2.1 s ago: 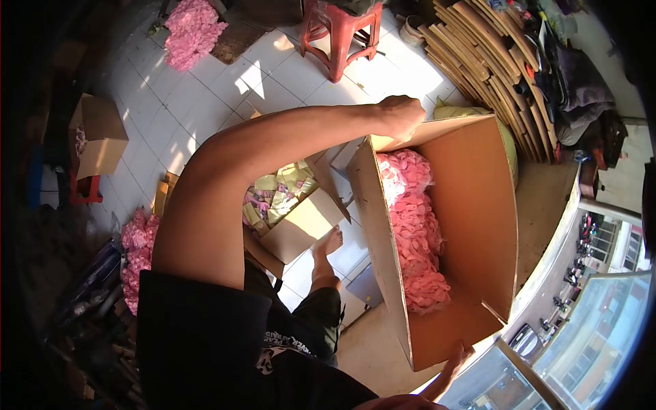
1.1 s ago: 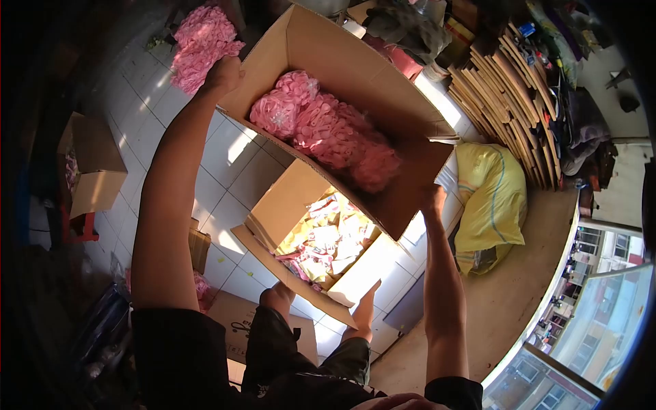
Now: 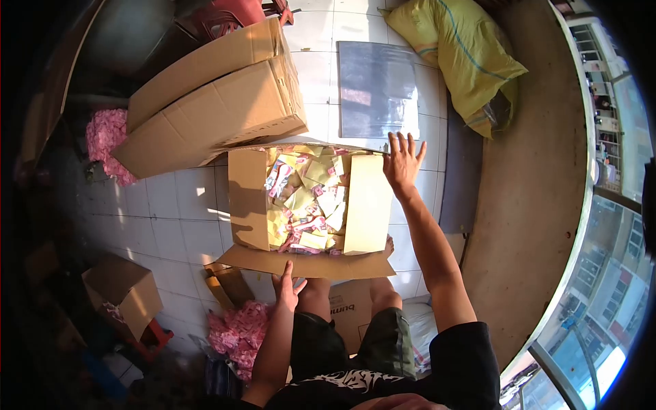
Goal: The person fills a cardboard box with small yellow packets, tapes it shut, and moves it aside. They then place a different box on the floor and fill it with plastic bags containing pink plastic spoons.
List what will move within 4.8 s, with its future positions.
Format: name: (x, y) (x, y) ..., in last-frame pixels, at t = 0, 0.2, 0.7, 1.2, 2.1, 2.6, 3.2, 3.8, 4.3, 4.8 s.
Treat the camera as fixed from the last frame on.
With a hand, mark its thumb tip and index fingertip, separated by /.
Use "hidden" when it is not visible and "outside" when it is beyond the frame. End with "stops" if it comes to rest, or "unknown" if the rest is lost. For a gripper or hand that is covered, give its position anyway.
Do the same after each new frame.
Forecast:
cardboard box of yellow packets: (305, 205) (308, 207) (324, 207) (391, 210) (448, 237) (445, 221) stops
left hand: (290, 261)/(278, 263) (315, 264)/(312, 263) (330, 269)/(329, 265) (384, 268)/(379, 264) (416, 273)/(406, 258) (215, 310)/(212, 303) (218, 308)/(218, 302) (141, 222)/(145, 220) (121, 233)/(124, 228) (136, 197)/(141, 198)
right hand: (388, 155)/(394, 136) (384, 157)/(385, 160) (416, 177)/(416, 181) (486, 246)/(487, 247) (483, 302)/(488, 297) (403, 290)/(402, 280) (341, 253)/(342, 247) (218, 146)/(229, 138) (182, 235)/(194, 232) (204, 181)/(218, 174)

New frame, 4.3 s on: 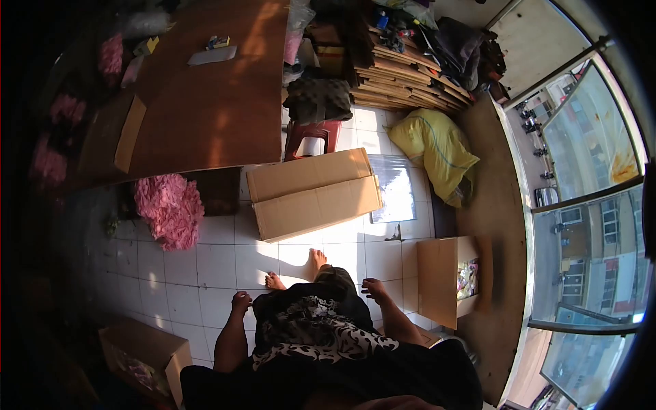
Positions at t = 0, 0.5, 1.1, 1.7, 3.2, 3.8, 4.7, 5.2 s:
large long cardboard box: (313, 195) (313, 195) (314, 196) (286, 215) (223, 264) (232, 249) (202, 250) (209, 239)
left hand: (249, 291)/(247, 287) (272, 261)/(267, 263) (272, 222)/(262, 226) (251, 253)/(244, 258) (228, 301)/(215, 303) (253, 271)/(242, 279) (213, 259)/(203, 251) (181, 250)/(178, 248)
right hand: (363, 278)/(362, 277) (369, 247)/(371, 244) (360, 183)/(363, 185) (329, 188)/(332, 187) (264, 268)/(259, 261) (265, 214)/(270, 208) (269, 247)/(271, 245) (293, 246)/(298, 249)

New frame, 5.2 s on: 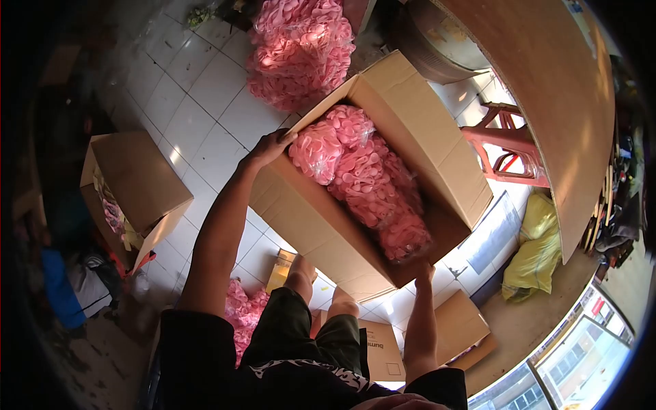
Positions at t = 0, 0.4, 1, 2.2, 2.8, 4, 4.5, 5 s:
bag of pink plastic spoons: (316, 154) (316, 154) (320, 156) (200, 301) hidden hidden hidden hidden
left hand: (294, 136)/(287, 126) (288, 143)/(280, 145) (335, 174)/(342, 154) unknown
right hand: (425, 252)/(420, 253) (443, 241)/(443, 245) (395, 208)/(411, 200) (309, 234)/(275, 192) unknown

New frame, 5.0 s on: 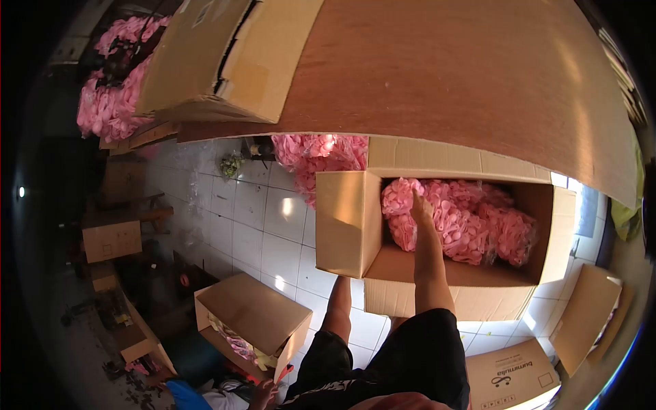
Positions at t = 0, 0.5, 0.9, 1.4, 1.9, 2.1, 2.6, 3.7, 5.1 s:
bag of pink plastic spoons: (402, 200) (391, 249) (117, 325) (82, 115) (106, 92) (120, 85) (116, 83) (130, 81) (130, 81)
left hand: (273, 380)/(273, 378) (273, 337)/(270, 327) (231, 267)/(271, 275) (77, 150)/(81, 129) (83, 124)/(89, 117) (97, 108)/(99, 113) (92, 101)/(88, 99) (280, 357)/(279, 349) (244, 276)/(248, 271)
right hand: (416, 202)/(415, 183) (402, 243)/(405, 242) (78, 310)/(77, 297) (61, 88)/(59, 86) (98, 92)/(90, 67) (109, 78)/(96, 59) (104, 108)/(90, 75) (506, 252)/(521, 248) unknown

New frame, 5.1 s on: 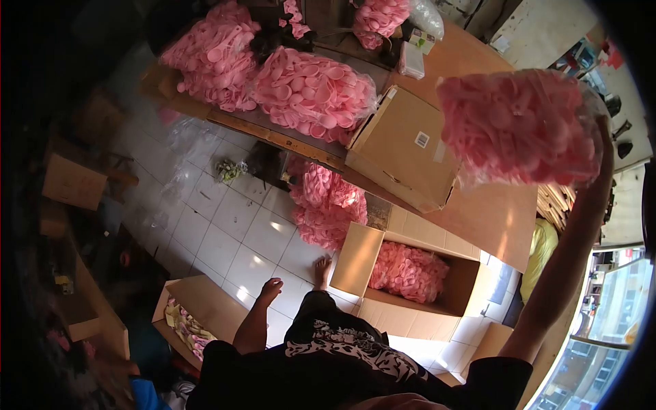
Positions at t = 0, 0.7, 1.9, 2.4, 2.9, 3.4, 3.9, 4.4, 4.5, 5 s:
bag of pink plastic spoons: (518, 127) (373, 46) (366, 64) (366, 64) (366, 64) (366, 64) (366, 64) (366, 64) (366, 64) hidden
bag of pink plastic spoons: hidden hidden hidden hidden (427, 288) (416, 281) (486, 302) (474, 107) (431, 58) (373, 54)
left hand: (283, 280)/(281, 277) (266, 305)/(265, 303) (273, 276)/(272, 274) (310, 309)/(307, 304) (325, 349)/(321, 344) (333, 355)/(329, 350) (376, 308)/(374, 299) (310, 272)/(307, 269) (300, 275)/(298, 273) (291, 286)/(290, 283)
right hand: (604, 124)/(588, 108) (417, 25)/(407, 21) (391, 62)/(401, 51) (446, 313)/(440, 303) (434, 296)/(436, 293) (431, 285)/(432, 287) (516, 299)/(513, 297) (558, 76)/(541, 70) (510, 31)/(496, 28) (427, 50)/(423, 53)

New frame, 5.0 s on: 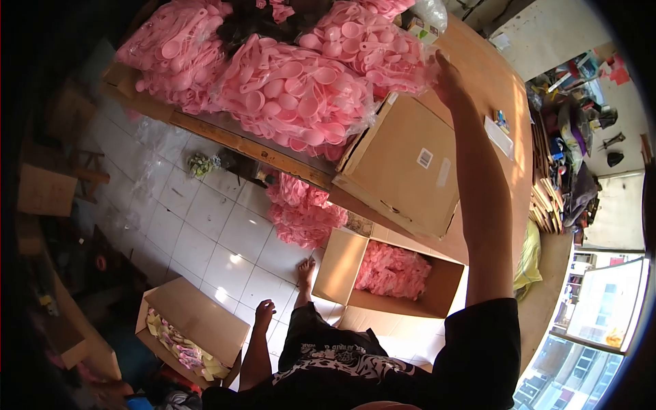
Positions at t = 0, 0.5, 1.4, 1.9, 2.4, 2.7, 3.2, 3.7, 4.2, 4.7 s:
bag of pink plastic spoons: hidden hidden (355, 270) (356, 270) (408, 307) (369, 298) (308, 129) (311, 65) (302, 63) (294, 72)
left hand: (273, 300)/(271, 296) (294, 309)/(291, 304) (314, 375)/(310, 373) (318, 387)/(314, 385) (342, 334)/(339, 327) (330, 312)/(340, 312) (192, 169)/(197, 150) (228, 59)/(206, 52) (224, 64)/(187, 54) (280, 293)/(273, 287)
right hand: (439, 49)/(432, 52) (479, 302)/(462, 295) (368, 282)/(370, 275) (367, 275)/(369, 274) (417, 324)/(425, 327) (402, 322)/(407, 323) (414, 181)/(434, 178) (369, 60)/(406, 43) (328, 104)/(357, 45) (379, 304)/(383, 298)

